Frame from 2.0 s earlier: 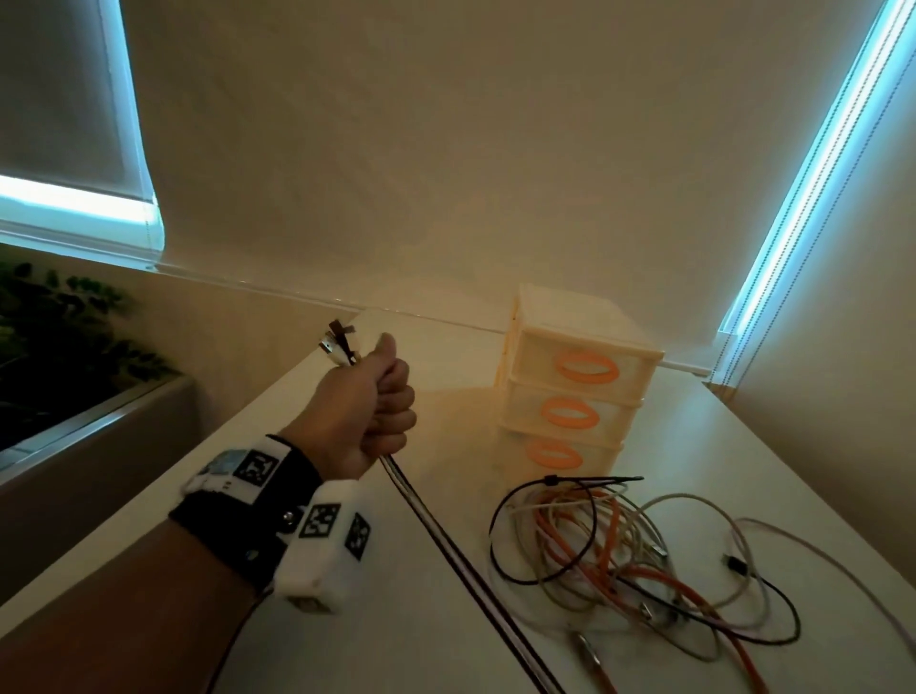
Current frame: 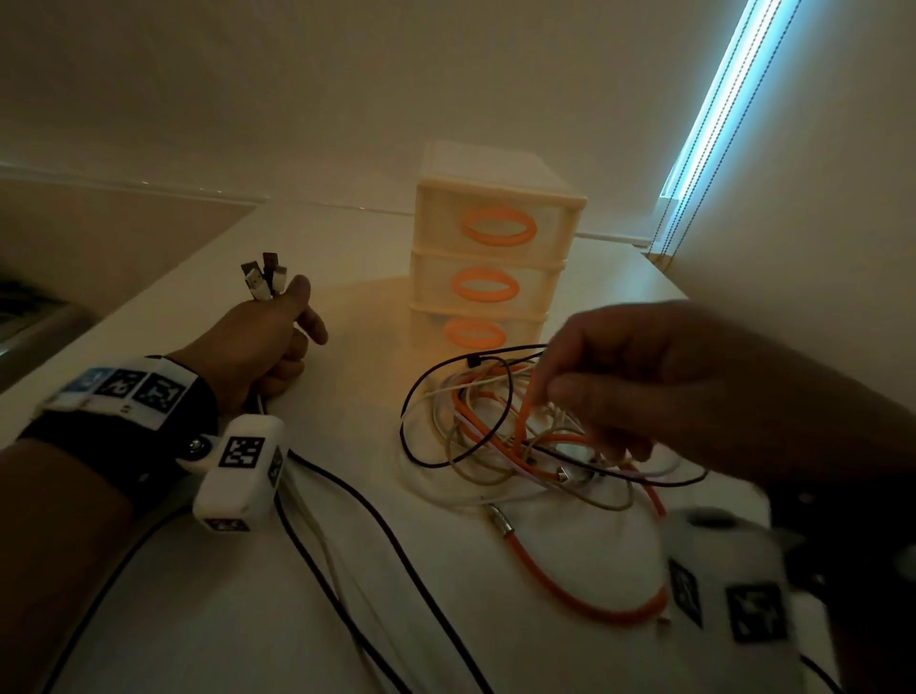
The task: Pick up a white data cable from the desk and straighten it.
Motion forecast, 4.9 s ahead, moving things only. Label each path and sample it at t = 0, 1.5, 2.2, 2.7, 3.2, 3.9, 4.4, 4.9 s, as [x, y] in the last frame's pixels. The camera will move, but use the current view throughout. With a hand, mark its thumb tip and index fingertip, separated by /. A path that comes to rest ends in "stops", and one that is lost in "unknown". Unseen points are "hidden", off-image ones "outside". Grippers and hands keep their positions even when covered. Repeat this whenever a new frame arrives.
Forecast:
bundle of black and white data cables: hidden [275, 457] [279, 463] [322, 407] [365, 417] [331, 394] [354, 421] [276, 343]
black data cable: hidden [347, 511] [347, 500] [352, 478] [396, 490] [357, 460] [370, 481] [315, 417]
white data cable: hidden hidden [641, 295] [491, 259] [421, 304] [419, 289] [401, 326] [380, 255]
tangled pile of cables: [515, 436] [515, 436] [550, 393] [505, 392] [459, 409] [512, 396] [513, 390] [517, 378]

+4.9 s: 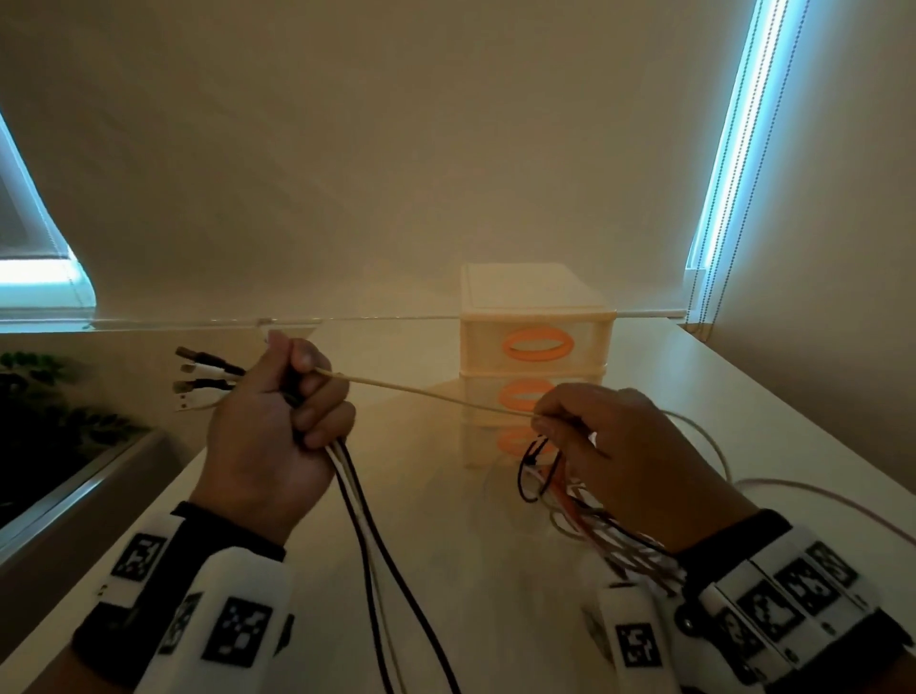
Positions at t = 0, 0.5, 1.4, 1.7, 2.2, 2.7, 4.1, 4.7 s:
bundle of black and white data cables: [351, 486] [396, 513] [435, 535] [418, 525] [357, 501] [351, 515] [409, 524] [327, 526]
black data cable: [389, 558] [427, 615] [442, 570] [437, 589] [391, 588] [367, 602] [428, 626] [344, 606]
white data cable: [437, 396] [435, 489] [465, 507] [440, 454] [438, 438] [416, 480] [388, 373] [439, 447]
tangled pile of cables: [580, 501] [591, 461] [608, 460] [583, 491] [559, 488] [541, 495] [541, 495] [595, 507]
left hand: [282, 330]/[304, 367] [378, 375]/[392, 421] [467, 428]/[462, 477] [397, 383]/[411, 423] [328, 353]/[326, 384] [330, 370]/[332, 399] [388, 370]/[397, 409] [340, 345]/[323, 380]
right hand: [542, 418]/[539, 430] [453, 531]/[441, 500] [496, 468]/[496, 482] [472, 517]/[450, 460] [608, 425]/[610, 446] [626, 462]/[614, 400] [447, 459]/[432, 430] [544, 423]/[540, 449]

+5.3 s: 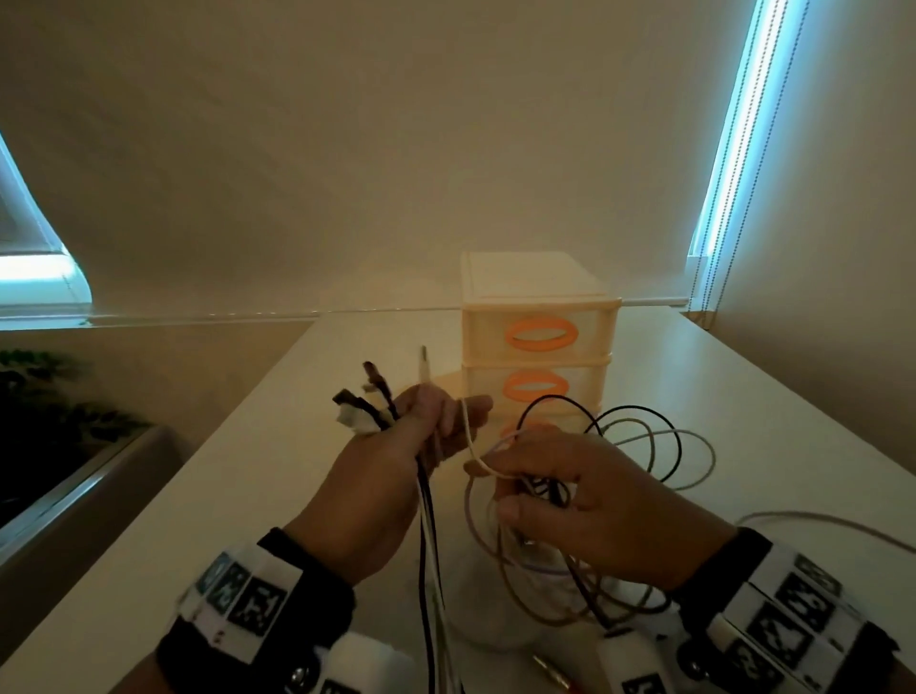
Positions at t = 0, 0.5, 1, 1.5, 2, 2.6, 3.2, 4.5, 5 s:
bundle of black and white data cables: [426, 515] [410, 516] [421, 513] [334, 498] [386, 504] [383, 508] [347, 500] [289, 521] [285, 512]
black data cable: [437, 565] [448, 648] [406, 617] [371, 591] [415, 628] [414, 618] [382, 585] [325, 593] [321, 593]
white data cable: [475, 455] [476, 454] [451, 475] [421, 418] [441, 469] [433, 443] [470, 406] [419, 340] [389, 282]
tangled pile of cables: [558, 522] [557, 509] [532, 512] [596, 447] [567, 490] [581, 492] [593, 453] [566, 442] [471, 371]
left hand: [427, 383]/[443, 433] [396, 369]/[409, 405] [412, 370]/[420, 408] [307, 347]/[301, 366] [365, 361]/[370, 389] [346, 353]/[356, 377] [309, 383]/[313, 395] [230, 377]/[234, 388] [238, 389]/[238, 397]
right hand: [497, 502]/[479, 485] [558, 455]/[551, 445] [494, 482]/[511, 489] [653, 428]/[654, 443] [662, 351]/[651, 347] [471, 466]/[473, 468] [655, 347]/[658, 376] [493, 261]/[510, 287] [427, 159]/[425, 150]

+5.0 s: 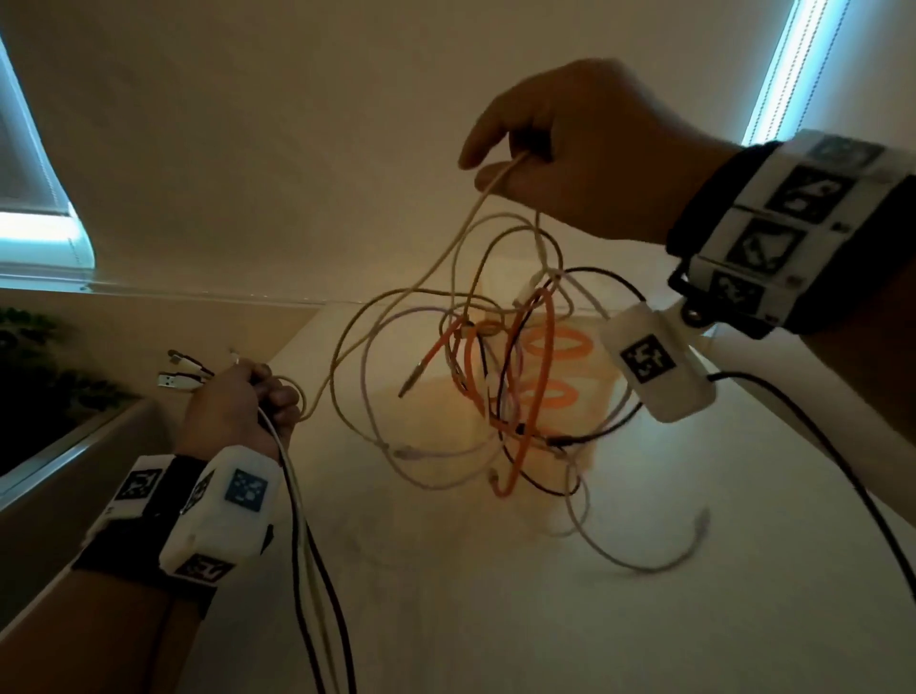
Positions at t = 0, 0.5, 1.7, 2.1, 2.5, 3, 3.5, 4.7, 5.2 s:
bundle of black and white data cables: [293, 494] [286, 498] [383, 515] [416, 537] [460, 566] [327, 466] [286, 467] [351, 481] [298, 465]
black data cable: [323, 575] [316, 573] hidden hidden hidden [382, 579] [321, 557] [372, 625] [343, 593]
white data cable: [422, 279] [465, 329] [613, 356] [587, 339] [602, 347] [422, 303] [453, 337] [563, 311] [488, 321]
tangled pile of cables: [501, 372] [567, 449] [567, 451] [552, 455] [550, 535] [587, 477] [615, 457] [641, 464] [670, 478]
left hand: [256, 369]/[259, 377] [244, 370]/[248, 379] [446, 381]/[476, 421] unknown
right hand: [481, 167]/[478, 158] [574, 237]/[628, 290] [530, 269]/[548, 332] [513, 334]/[512, 350] [515, 339]/[524, 344] [566, 404]/[570, 395] [698, 389]/[700, 392] [736, 268]/[732, 296] [670, 342]/[690, 338]

